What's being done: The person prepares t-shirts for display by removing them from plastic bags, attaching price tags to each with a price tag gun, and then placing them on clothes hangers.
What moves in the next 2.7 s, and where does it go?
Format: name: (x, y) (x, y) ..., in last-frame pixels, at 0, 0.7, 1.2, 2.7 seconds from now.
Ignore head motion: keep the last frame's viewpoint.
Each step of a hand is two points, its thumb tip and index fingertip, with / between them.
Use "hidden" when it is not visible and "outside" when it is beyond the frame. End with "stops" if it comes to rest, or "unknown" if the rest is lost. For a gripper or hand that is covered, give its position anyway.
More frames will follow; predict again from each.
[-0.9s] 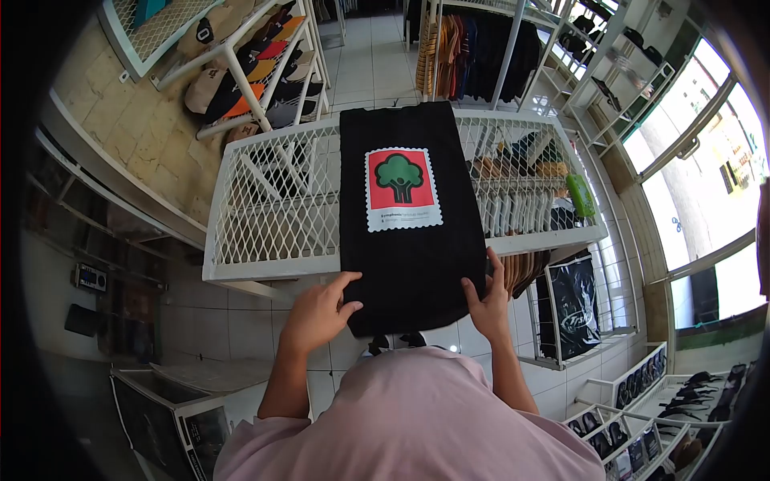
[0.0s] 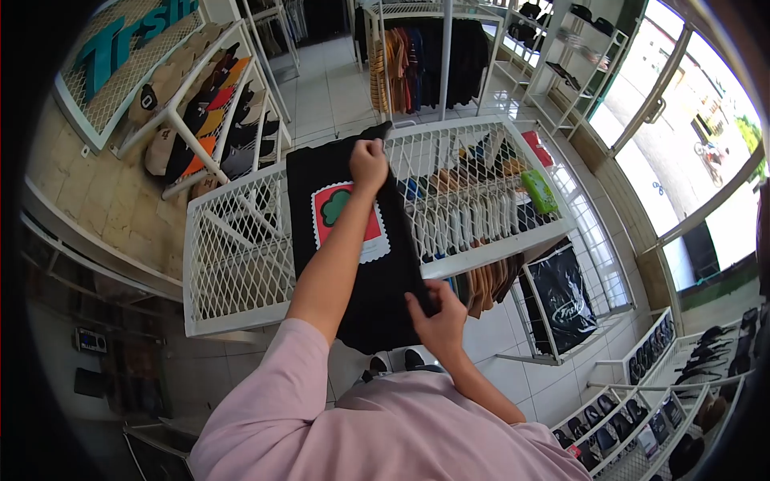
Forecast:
black t-shirt with tree print: (355, 247) (346, 229) (350, 222) (367, 243)
left hand: (378, 139)/(374, 146) (306, 161)/(318, 154) (313, 165)/(311, 158) (283, 322)/(287, 336)
right hand: (403, 297)/(420, 286) (344, 138)/(349, 137) (378, 83)/(371, 93) (478, 253)/(479, 257)

